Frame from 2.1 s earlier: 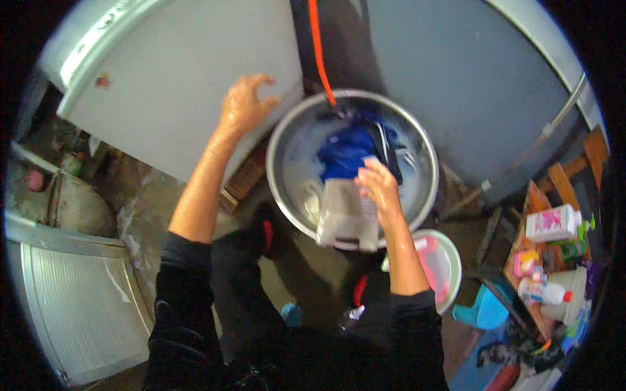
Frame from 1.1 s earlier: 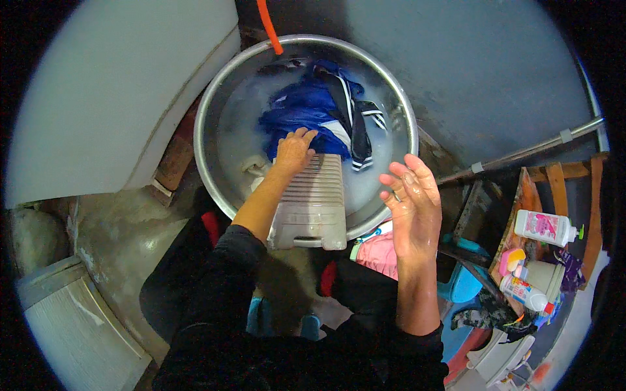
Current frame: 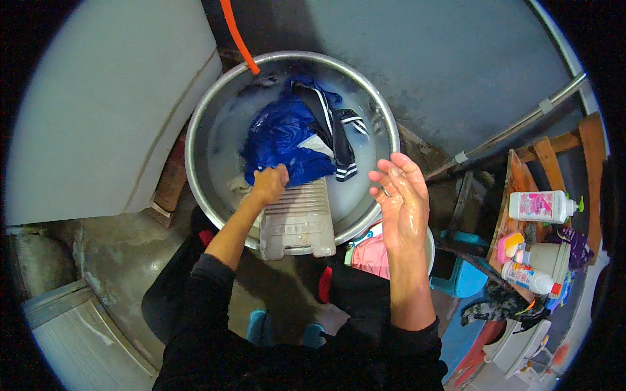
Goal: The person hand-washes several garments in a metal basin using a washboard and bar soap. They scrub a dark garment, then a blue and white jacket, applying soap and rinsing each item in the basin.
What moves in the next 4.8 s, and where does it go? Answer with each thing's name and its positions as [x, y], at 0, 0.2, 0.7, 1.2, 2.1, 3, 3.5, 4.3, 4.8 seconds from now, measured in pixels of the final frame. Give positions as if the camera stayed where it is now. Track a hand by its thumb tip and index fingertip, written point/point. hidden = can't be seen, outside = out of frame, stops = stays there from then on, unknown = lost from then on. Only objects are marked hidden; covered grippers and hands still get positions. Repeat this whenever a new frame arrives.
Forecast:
blue, white and black jacket: [293, 135] [295, 148] [293, 163] [304, 161] [280, 158] [292, 161] [290, 180] [299, 172] [295, 169]
left hand: [285, 178]/[283, 176] [299, 211]/[298, 207] [298, 234]/[293, 215] [306, 226]/[291, 204] [213, 134]/[209, 122] [264, 189]/[265, 167] [252, 176]/[251, 161] [264, 176]/[254, 169] [263, 179]/[261, 178]
right hand: [396, 168]/[393, 155] [391, 163]/[389, 151] [361, 166]/[363, 154] [327, 171]/[331, 154] [338, 155]/[336, 143] [308, 184]/[306, 172] [341, 172]/[329, 158] [357, 189]/[356, 194] [357, 173]/[353, 178]

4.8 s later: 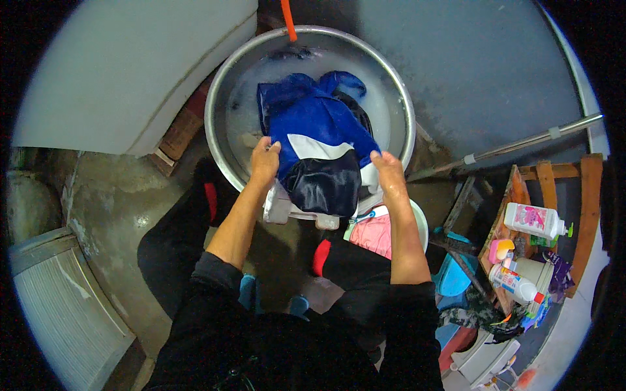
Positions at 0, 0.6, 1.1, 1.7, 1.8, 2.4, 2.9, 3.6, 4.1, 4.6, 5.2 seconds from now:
blue, white and black jacket: [318, 135] [303, 150] [304, 152] [307, 152] [314, 146] [314, 144] [319, 141] stops
bar of soap: [505, 248] [505, 248] [505, 248] [505, 248] [505, 248] [505, 248] [505, 248] [505, 248] [502, 243] [500, 239] [512, 267]
left hand: [280, 141]/[278, 140] [237, 149]/[239, 143] [243, 151]/[238, 151] [242, 142]/[243, 135] [246, 127]/[251, 119] [314, 206]/[322, 200] [302, 218]/[314, 206] [268, 224]/[277, 212] [252, 223]/[260, 213] [256, 222]/[262, 215] [268, 224]/[269, 216]
right hand: [375, 151]/[370, 155] [360, 208]/[356, 204] [347, 209]/[349, 203] [367, 202]/[373, 184] [383, 195]/[389, 172] [375, 187]/[378, 179] [361, 185]/[373, 175] [493, 246]/[498, 248] [498, 241]/[505, 241] [503, 238]/[505, 240] [515, 266]/[518, 266]

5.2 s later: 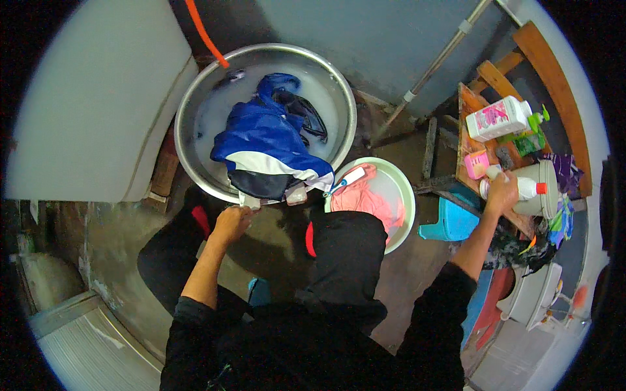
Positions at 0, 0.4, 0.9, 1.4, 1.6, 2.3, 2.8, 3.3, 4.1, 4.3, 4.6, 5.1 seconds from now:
bar of soap: [495, 173] [325, 136] [266, 150] [234, 160] [235, 158] [242, 152] [246, 147] [239, 137] [212, 131] hidden hidden hidden
left hand: [247, 220]/[247, 214] [266, 161]/[262, 141] [256, 175]/[249, 155] [242, 164]/[238, 154] [258, 171]/[257, 160] [273, 169]/[272, 163] [253, 156]/[248, 145] [248, 144]/[243, 142] [229, 131]/[217, 128] [276, 157]/[267, 150] [268, 163]/[257, 158] [253, 160]/[243, 157]
right hand: [500, 172]/[505, 172] [343, 132]/[340, 124] [280, 164]/[287, 154] [290, 174]/[294, 171] [299, 167]/[303, 168] [303, 171]/[306, 171] [306, 170]/[310, 168] [309, 165]/[311, 168] [289, 160]/[288, 156] [292, 159]/[291, 161] [290, 168]/[288, 169] [294, 169]/[293, 169]

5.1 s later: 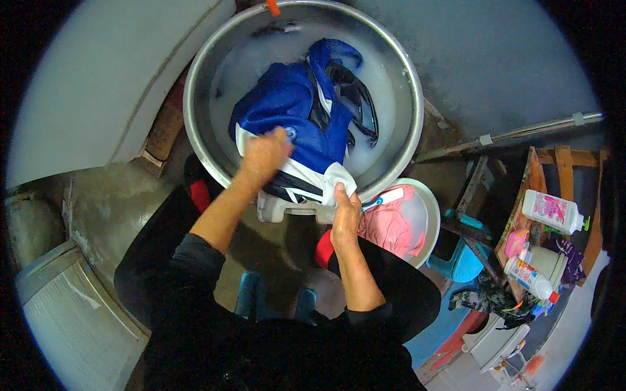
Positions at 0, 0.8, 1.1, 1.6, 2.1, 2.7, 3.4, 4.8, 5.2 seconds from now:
blue, white and black jacket: [298, 122] [301, 114] [293, 105] [301, 150] [305, 148] [303, 146] [302, 144] [297, 139] [297, 139]
bar of soap: hidden [267, 137] [238, 115] [247, 214] [276, 174] hidden hidden [281, 153] [281, 152]
left hand: [288, 146]/[276, 139] [275, 150]/[268, 137] [259, 137]/[252, 120] [247, 229]/[248, 211] [286, 187]/[273, 175] [329, 178]/[326, 169] [338, 171]/[335, 159] [281, 166]/[291, 161] [299, 168]/[302, 154]
right hand: [341, 181]/[336, 176] [313, 100]/[321, 100] [341, 23]/[337, 26] [341, 192]/[336, 183] [333, 207]/[327, 202] [324, 221]/[317, 224] [310, 230]/[306, 237] [292, 223]/[303, 211] [314, 204]/[310, 206]

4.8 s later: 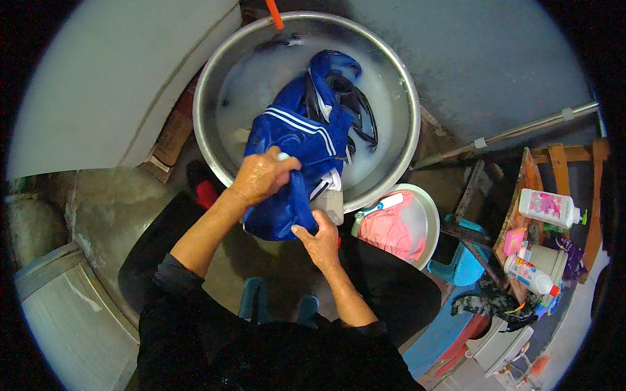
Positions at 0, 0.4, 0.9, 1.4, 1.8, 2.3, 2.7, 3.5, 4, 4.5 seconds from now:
blue, white and black jacket: [298, 145] [298, 145] [296, 144] [296, 142] [298, 138] [309, 150] [310, 146] [292, 161] [289, 159] [301, 159]
bar of soap: [283, 158] [283, 158] [284, 158] [304, 176] [256, 155] [306, 112] [287, 129] [246, 171] hidden hidden
left hand: [283, 171]/[293, 165] [301, 172]/[303, 159] [289, 162]/[288, 155] [302, 184]/[313, 171] [267, 167]/[275, 156] [312, 120]/[307, 111] [312, 131]/[310, 118] [258, 162]/[250, 156] [330, 146]/[323, 136] [305, 136]/[297, 130]
right hand: [294, 226]/[304, 214] [315, 206]/[311, 209] [332, 145]/[334, 144] [341, 93]/[346, 93] [289, 219]/[293, 213] [285, 259]/[284, 250] [302, 256]/[303, 246] [387, 233]/[383, 216] [383, 230]/[380, 218] [385, 232]/[385, 221]

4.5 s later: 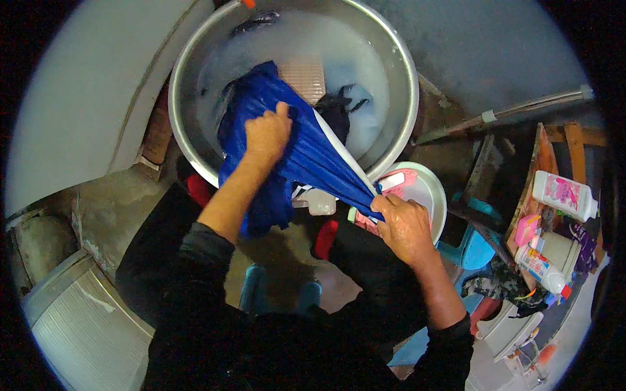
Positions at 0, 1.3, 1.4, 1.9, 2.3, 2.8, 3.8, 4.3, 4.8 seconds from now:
blue, white and black jacket: [284, 147] [274, 145] [283, 155] [286, 155] [282, 158] [279, 155] [298, 161] [303, 164] [296, 159]
bar of soap: hidden hidden hidden hidden [244, 103] [223, 144] [276, 124] [309, 113] hidden
left hand: [291, 120]/[282, 115] [327, 164]/[323, 147] [301, 134]/[299, 129] [281, 107]/[277, 102] [249, 104]/[240, 93] [230, 126]/[234, 133] [258, 125]/[250, 123] [315, 119]/[303, 108] [352, 153]/[353, 147]
right hand: [381, 222]/[380, 210] [328, 218]/[331, 216] [330, 227]/[329, 224] [318, 236]/[316, 230] [321, 228]/[325, 214] [317, 139]/[324, 141] [381, 176]/[386, 179] [378, 180]/[386, 181] [364, 191]/[375, 189]

